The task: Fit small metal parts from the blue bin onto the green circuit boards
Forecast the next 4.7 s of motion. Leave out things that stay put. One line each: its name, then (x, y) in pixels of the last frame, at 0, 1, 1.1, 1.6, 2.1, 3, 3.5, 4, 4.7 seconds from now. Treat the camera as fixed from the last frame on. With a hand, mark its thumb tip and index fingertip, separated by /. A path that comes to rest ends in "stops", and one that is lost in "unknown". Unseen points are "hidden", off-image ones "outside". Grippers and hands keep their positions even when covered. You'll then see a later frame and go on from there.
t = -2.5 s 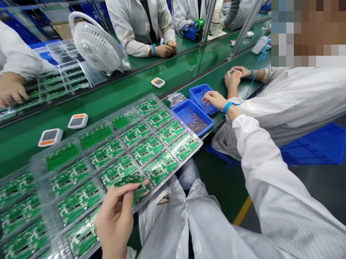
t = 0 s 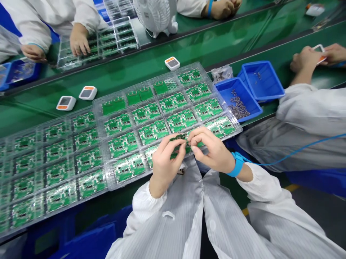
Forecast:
small green circuit board: (180, 138) (174, 140) (173, 139) (181, 133) (181, 140) (183, 142) (183, 142) (182, 143) (178, 93)
left hand: (182, 144)/(185, 142) (180, 146)/(183, 142) (179, 146)/(182, 142) (188, 142)/(189, 138) (190, 145)/(190, 145) (182, 145)/(180, 133) (188, 150)/(181, 137) (186, 150)/(179, 137) (168, 153)/(159, 137)
right hand: (192, 146)/(194, 150) (259, 85)/(258, 87) (258, 87)/(257, 87) (206, 131)/(207, 134) (191, 145)/(192, 147) (195, 139)/(199, 145) (193, 136)/(198, 144) (189, 137)/(193, 143) (174, 86)/(180, 79)

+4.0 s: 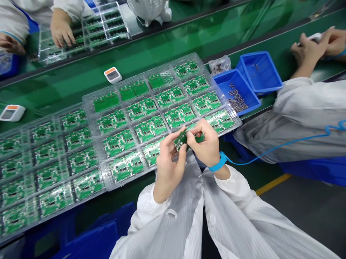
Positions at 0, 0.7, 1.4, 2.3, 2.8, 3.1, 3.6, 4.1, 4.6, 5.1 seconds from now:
small green circuit board: (181, 139) (174, 86) (173, 74) (169, 76) stops
small green circuit board: (155, 81) (155, 81) (155, 81) (129, 82) (132, 142) (133, 142) (135, 140) (139, 149) (161, 137) (165, 138)
left hand: (186, 147)/(179, 132) (168, 150)/(157, 133) (139, 162)/(131, 152) (132, 160)/(119, 143) (131, 150)/(125, 140) (135, 149)/(125, 134) (136, 147)/(128, 134) (130, 147)/(133, 140) (168, 144)/(171, 145) (172, 148)/(174, 148)
right hand: (189, 133)/(193, 139) (171, 79)/(177, 71) (171, 73)/(175, 71) (140, 89)/(141, 89) (154, 153)/(158, 154) (166, 146)/(170, 142) (166, 142)/(165, 145) (159, 143)/(156, 143) (170, 140)/(166, 137) (174, 147)/(168, 146)

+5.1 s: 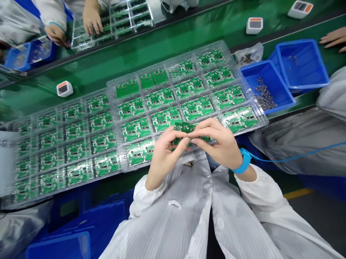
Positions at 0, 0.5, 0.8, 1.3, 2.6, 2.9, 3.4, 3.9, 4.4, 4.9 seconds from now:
small green circuit board: (183, 129) (187, 130) (195, 132) (198, 135) (191, 133) (194, 134) (165, 130) (175, 128) (184, 126) (184, 123)
left hand: (190, 139)/(190, 139) (190, 140)/(194, 139) (197, 141)/(188, 116) (203, 143)/(202, 125) (196, 141)/(188, 122) (199, 141)/(194, 124) (179, 133)/(161, 117) unknown
right hand: (192, 139)/(186, 136) (196, 141)/(202, 141) (207, 124)/(208, 130) (210, 120)/(209, 128) (201, 127)/(197, 127) (207, 131)/(206, 127) (284, 67)/(278, 63) (283, 64)/(290, 75) (244, 89)/(242, 89) (197, 129)/(198, 129)

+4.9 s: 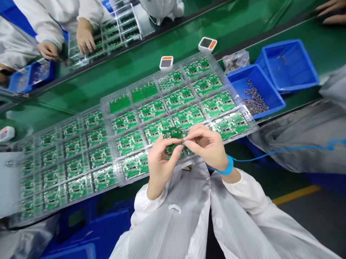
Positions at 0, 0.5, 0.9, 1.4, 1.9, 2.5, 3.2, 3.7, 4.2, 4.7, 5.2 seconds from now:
small green circuit board: (174, 135) (173, 137) (175, 139) (173, 137) (174, 139) (177, 143) (176, 142) (176, 73) (169, 77) (168, 81) (166, 82)
left hand: (181, 145)/(181, 142) (179, 146)/(180, 146) (179, 147)/(180, 149) (179, 145)/(179, 148) (178, 144)/(170, 132) (182, 150)/(172, 135) (181, 149)/(164, 130) (181, 155)/(172, 135) (180, 157)/(171, 136) (180, 157)/(173, 137) (181, 157)/(176, 139)
right hand: (184, 143)/(184, 143) (179, 147)/(179, 147) (183, 148)/(183, 150) (181, 147)/(184, 149) (186, 137)/(190, 144) (185, 135)/(189, 141) (179, 141)/(183, 140) (177, 69)/(179, 66) (174, 73)/(177, 74) (170, 79)/(174, 81) (145, 96)/(146, 94)

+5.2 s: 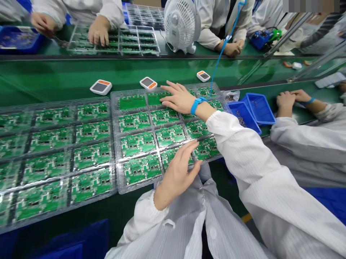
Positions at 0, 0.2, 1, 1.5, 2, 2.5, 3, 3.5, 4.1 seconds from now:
small green circuit board: (164, 96) (167, 95) (172, 145) (173, 146) (172, 141) (187, 145) (191, 149) stops
left hand: (199, 161)/(201, 143) (198, 160)/(199, 143) (181, 144)/(181, 140) (182, 145)/(182, 143) (181, 145)/(167, 129) (199, 151)/(196, 146) (198, 151)/(193, 135) (198, 154)/(200, 140) (198, 154)/(199, 138)
right hand: (164, 102)/(161, 100) (165, 96)/(166, 94) (204, 153)/(204, 153) (204, 152)/(204, 152) (199, 152)/(200, 152) (202, 152)/(203, 153) (205, 144)/(207, 147) (204, 141)/(205, 146) (203, 143)/(202, 142)

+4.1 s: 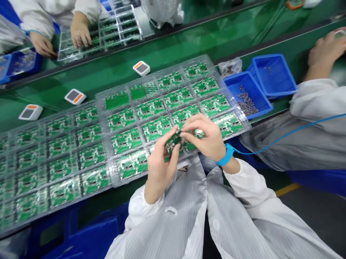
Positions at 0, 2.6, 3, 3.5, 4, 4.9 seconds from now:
small green circuit board: (173, 142) (176, 142) (188, 133) (176, 139) (169, 142) (172, 138)
left hand: (178, 146)/(174, 130) (175, 137)/(172, 131) (196, 132)/(196, 129) (181, 135)/(182, 139) (175, 138)/(177, 140) (177, 139)/(168, 126)
right hand: (179, 134)/(180, 133) (255, 65)/(259, 74) (204, 128)/(203, 133) (188, 139)/(189, 142) (180, 135)/(183, 140) (181, 130)/(186, 137)

